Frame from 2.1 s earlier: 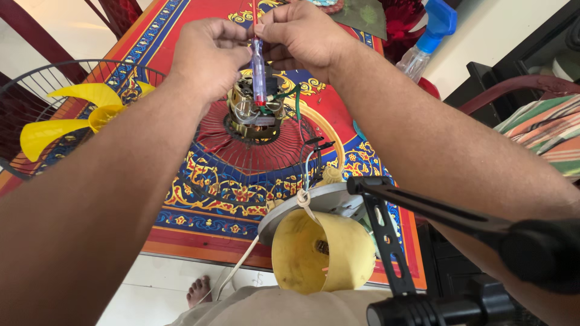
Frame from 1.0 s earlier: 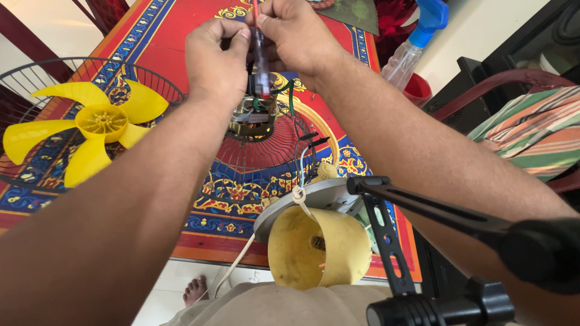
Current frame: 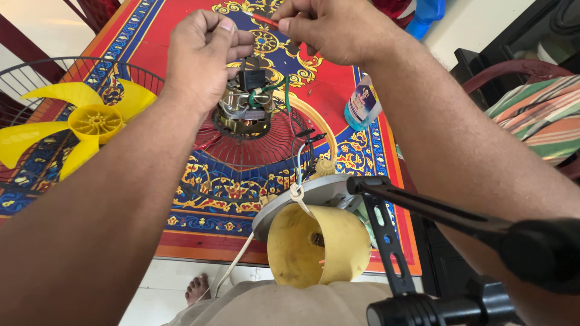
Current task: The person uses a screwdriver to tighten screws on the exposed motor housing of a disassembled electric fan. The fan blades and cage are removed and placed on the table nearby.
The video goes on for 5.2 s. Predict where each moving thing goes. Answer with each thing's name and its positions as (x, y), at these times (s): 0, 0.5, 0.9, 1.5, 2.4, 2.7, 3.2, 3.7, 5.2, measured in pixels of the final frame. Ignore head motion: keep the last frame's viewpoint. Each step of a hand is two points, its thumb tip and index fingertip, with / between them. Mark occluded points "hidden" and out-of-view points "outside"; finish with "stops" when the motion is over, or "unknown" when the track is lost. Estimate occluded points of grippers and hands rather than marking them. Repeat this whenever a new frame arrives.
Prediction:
clear-handled screwdriver with red shaft: (275, 24) (267, 32) (265, 28) (251, 28) (286, 65) (294, 49) (292, 65) (296, 67) (262, 72)
black motor bracket with link arm: (251, 65) (251, 65) (251, 65) (251, 65) (251, 65) (251, 65) (251, 65) (251, 65) (248, 53)
left hand: (227, 21)/(233, 26) (233, 26)/(237, 31) (233, 25)/(238, 32) (232, 18)/(240, 29) (229, 11)/(233, 28) (231, 19)/(233, 28) (238, 43)/(233, 33) (243, 58)/(245, 53) (256, 31)/(253, 33)
right hand: (278, 27)/(275, 28) (280, 39)/(275, 26) (278, 27)/(275, 19) (255, 32)/(264, 21) (247, 37)/(233, 20) (255, 19)/(256, 20) (259, 38)/(251, 23) (263, 39)/(254, 21) (268, 81)/(253, 60)

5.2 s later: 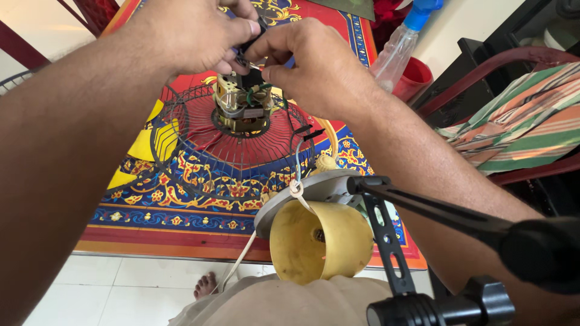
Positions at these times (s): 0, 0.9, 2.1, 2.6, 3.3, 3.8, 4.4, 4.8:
clear-handled screwdriver with red shaft: (260, 69) (260, 49) (311, 117) (357, 90) (315, 54) (311, 65) stops
black motor bracket with link arm: (246, 50) hidden hidden (247, 54) (239, 27) (238, 50) (238, 56) (236, 56)
small metal screw: hidden (253, 41) (248, 104) hidden hidden hidden (228, 79) (223, 79)
left hand: (254, 28)/(251, 30) (250, 25)/(247, 28) (244, 108)/(248, 99) (220, 66)/(212, 64) (224, 64)/(217, 57) (218, 85)/(220, 64) (219, 84)/(220, 75) (216, 86)/(221, 70)
right hand: (267, 77)/(251, 57) (262, 53)/(260, 48) (263, 101)/(254, 89) (313, 22)/(291, 23) (240, 41)/(231, 26) (247, 63)/(237, 51) (245, 66)/(237, 59) (243, 67)/(236, 59)

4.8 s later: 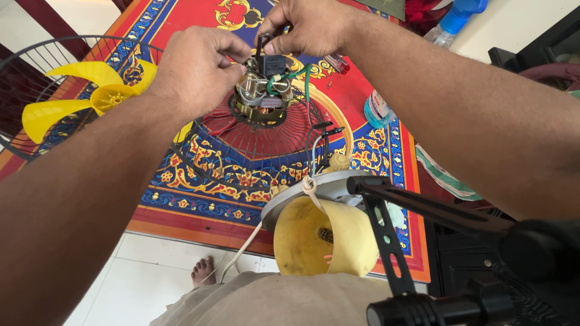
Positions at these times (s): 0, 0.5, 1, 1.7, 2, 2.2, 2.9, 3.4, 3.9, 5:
clear-handled screwdriver with red shaft: (334, 62) (335, 58) (356, 45) (349, 46) (345, 46) (344, 50) (343, 53) (342, 71) (347, 68) (350, 73)
black motor bracket with link arm: (263, 43) (263, 42) (286, 10) (274, 13) (269, 14) (269, 13) (271, 13) (273, 33) (274, 47) (274, 47)
small metal screw: (247, 65) hidden hidden hidden hidden hidden hidden (264, 54) hidden hidden
left hand: (240, 72)/(246, 56) (237, 54)/(249, 48) (252, 59)/(261, 53) (256, 36)/(254, 29) (251, 37)/(251, 31) (245, 37)/(246, 30) (250, 39)/(249, 36) (255, 56)/(251, 53) (255, 64)/(253, 59) (239, 54)/(235, 51)
right hand: (268, 55)/(261, 46) (265, 56)/(258, 46) (301, 19)/(297, 17) (275, 28)/(269, 21) (274, 25)/(268, 19) (274, 26)/(268, 22) (274, 22)/(277, 22) (277, 48)/(273, 37) (282, 18)/(287, 1) (322, 28)/(309, 18)

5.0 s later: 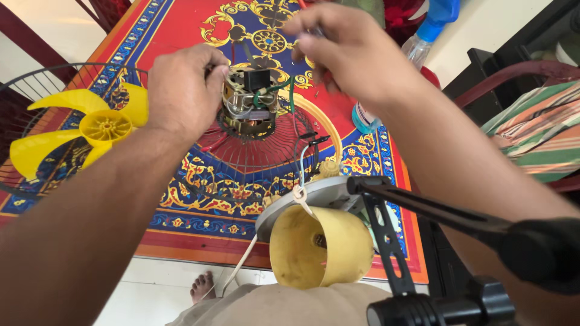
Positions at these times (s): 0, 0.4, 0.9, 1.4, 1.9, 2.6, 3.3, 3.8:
clear-handled screwdriver with red shaft: (330, 81) hidden hidden hidden hidden (274, 21) (251, 36) (235, 28)
left hand: (225, 69)/(222, 66) (236, 79)/(236, 75) (232, 84)/(237, 75) (229, 82)/(233, 76) (229, 87)/(233, 80) (232, 81)/(232, 82) stops
right hand: (301, 42)/(288, 33) (253, 47)/(256, 50) (250, 48)/(253, 51) (248, 49)/(251, 53) (247, 52)/(250, 54) (286, 41)/(274, 24) (263, 16)/(257, 7) (258, 12)/(256, 8)

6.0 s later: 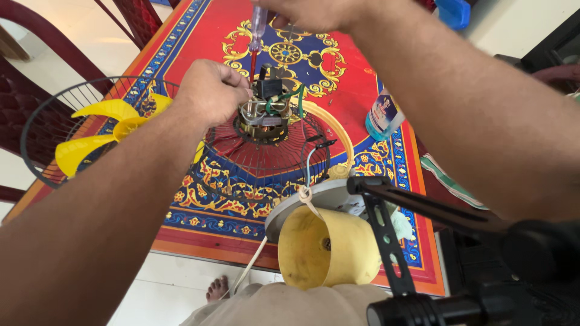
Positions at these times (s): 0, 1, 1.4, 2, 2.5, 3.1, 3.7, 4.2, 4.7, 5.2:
clear-handled screwdriver with red shaft: (256, 38) (251, 26) (256, 23) (250, 21) (253, 26) (254, 23) (253, 22) (259, 29) stops
left hand: (248, 95)/(245, 95) (249, 90)/(247, 85) (249, 89)/(247, 87) (244, 85)/(246, 85) (253, 86)/(246, 90) (258, 48)/(248, 45) (259, 40)/(254, 40) (260, 29)/(260, 28) (261, 31)/(259, 31) (262, 32)/(261, 34)
right hand: (261, 7)/(260, 8) outside outside outside outside outside outside outside unknown

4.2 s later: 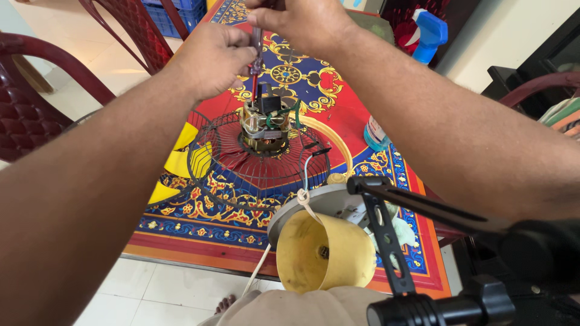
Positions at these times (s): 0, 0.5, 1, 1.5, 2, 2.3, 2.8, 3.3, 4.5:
clear-handled screwdriver with red shaft: (256, 54) (256, 56) (254, 57) (252, 51) (250, 50) (249, 51) (251, 47) (424, 34) (345, 136)
left hand: (257, 55)/(257, 54) (258, 57)/(257, 57) (259, 57)/(258, 59) (258, 62)/(257, 54) (259, 58)/(254, 61) (261, 62)/(255, 60) (262, 83)/(254, 79) (272, 93)/(257, 94) (270, 89)/(268, 88)

